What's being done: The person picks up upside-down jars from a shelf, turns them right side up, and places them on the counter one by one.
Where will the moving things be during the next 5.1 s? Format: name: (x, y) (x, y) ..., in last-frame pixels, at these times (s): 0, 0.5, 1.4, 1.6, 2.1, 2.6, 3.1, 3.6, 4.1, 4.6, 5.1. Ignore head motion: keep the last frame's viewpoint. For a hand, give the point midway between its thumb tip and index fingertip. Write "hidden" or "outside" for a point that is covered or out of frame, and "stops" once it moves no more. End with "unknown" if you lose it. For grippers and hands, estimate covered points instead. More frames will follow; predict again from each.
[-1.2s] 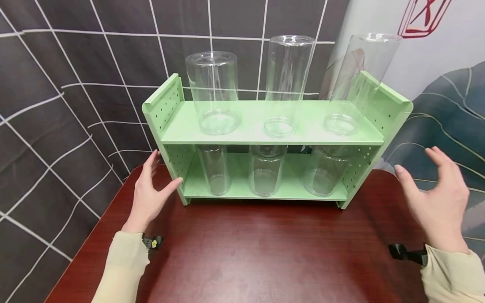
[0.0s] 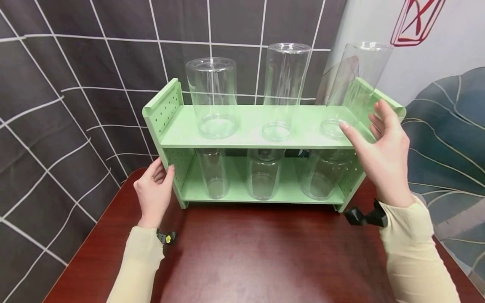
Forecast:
tall clear plastic jar: (354, 89) (353, 89) (367, 90) (369, 94) (376, 108) (346, 145) (297, 181) (267, 208) (256, 223) (257, 227) (248, 221)
left hand: (170, 161) (171, 162) (171, 163) (171, 162) (171, 163) (171, 163) (168, 162) (184, 172) (246, 225) (248, 226) (239, 224)
right hand: (365, 111) (354, 107) (362, 110) (363, 116) (368, 134) (345, 166) (308, 200) (285, 216) (270, 225) (264, 228) (291, 202)

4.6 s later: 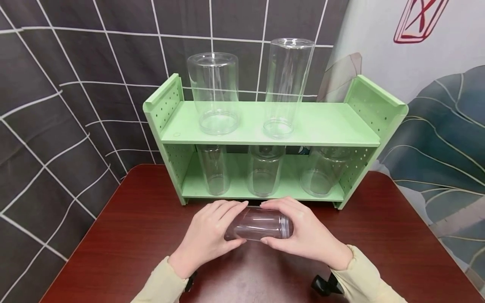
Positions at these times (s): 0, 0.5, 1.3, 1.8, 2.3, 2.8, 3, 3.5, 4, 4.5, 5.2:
tall clear plastic jar: (258, 224) (249, 218) (209, 206) (147, 194) (134, 174) (147, 173) (149, 171) stops
left hand: (248, 222) (239, 220) (208, 213) (151, 204) (139, 185) (149, 179) (150, 177) (143, 168) (133, 153) (170, 155) (245, 149)
right hand: (265, 225) (292, 199) (399, 149) (388, 132) stops

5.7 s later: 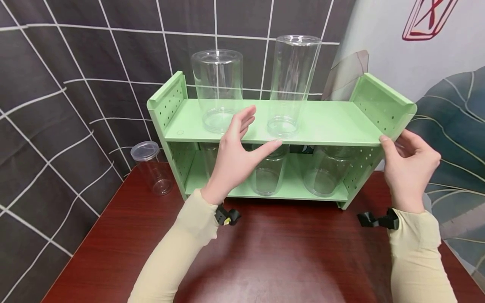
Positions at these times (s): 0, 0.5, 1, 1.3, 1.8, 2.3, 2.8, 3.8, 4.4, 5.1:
tall clear plastic jar: (291, 85) (291, 85) (291, 86) (289, 84) (290, 82) (285, 87) (285, 111) (267, 161) (264, 194) (269, 206)
left hand: (270, 121) (284, 106) (288, 106) (286, 105) (288, 105) (283, 114) (281, 135) (263, 182) (254, 208) (256, 214)
right hand: (394, 131) (394, 132) (395, 132) (394, 131) (395, 131) (394, 131) (394, 131) (394, 131) (395, 131) (407, 132)

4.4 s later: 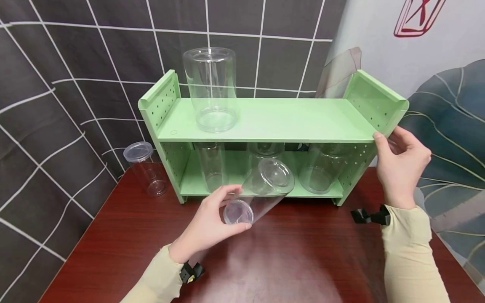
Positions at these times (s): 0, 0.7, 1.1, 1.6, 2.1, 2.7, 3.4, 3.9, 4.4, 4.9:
tall clear plastic jar: (259, 193) (264, 204) (270, 209) (266, 216) (271, 215) (297, 206) (365, 189) (400, 182) (391, 165) (380, 172)
left hand: (250, 207) (252, 213) (259, 215) (262, 217) (250, 198) (170, 151) (160, 126) stops
right hand: (388, 127) (400, 129) (299, 188) (276, 217) (282, 216) (306, 211) (360, 197) (395, 187) (391, 172) (379, 175)

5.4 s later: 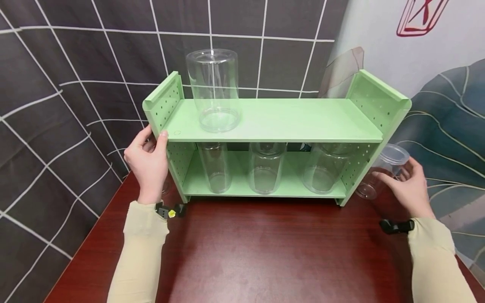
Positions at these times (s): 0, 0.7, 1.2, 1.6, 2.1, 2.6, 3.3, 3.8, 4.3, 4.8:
wide clear plastic jar: (215, 90) (215, 90) (215, 90) (215, 90) (215, 90) (215, 90) (215, 91) (215, 91) (221, 88) (248, 73)
right hand: (398, 164) (427, 142) (405, 137) (345, 138) (293, 129) (258, 106) (227, 103) (225, 104) (229, 101) (252, 93)

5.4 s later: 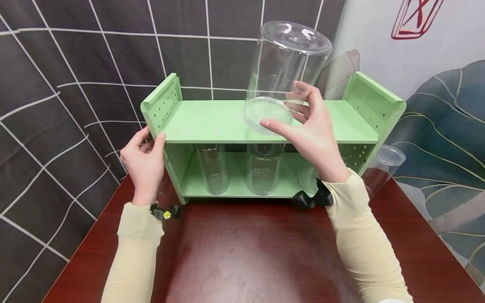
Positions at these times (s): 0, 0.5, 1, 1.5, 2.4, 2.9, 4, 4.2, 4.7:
wide clear plastic jar: (283, 77) (304, 99) (304, 138) (287, 173) (263, 212) (262, 214) (203, 208) (183, 206) (143, 199)
left hand: (159, 127) (160, 127) (159, 127) (157, 125) (264, 210) (259, 217) (204, 213) (185, 212) (145, 202)
right hand: (281, 102) (298, 124) (301, 160) (298, 196) (279, 208) (269, 209) (368, 151) (392, 142) (382, 129)

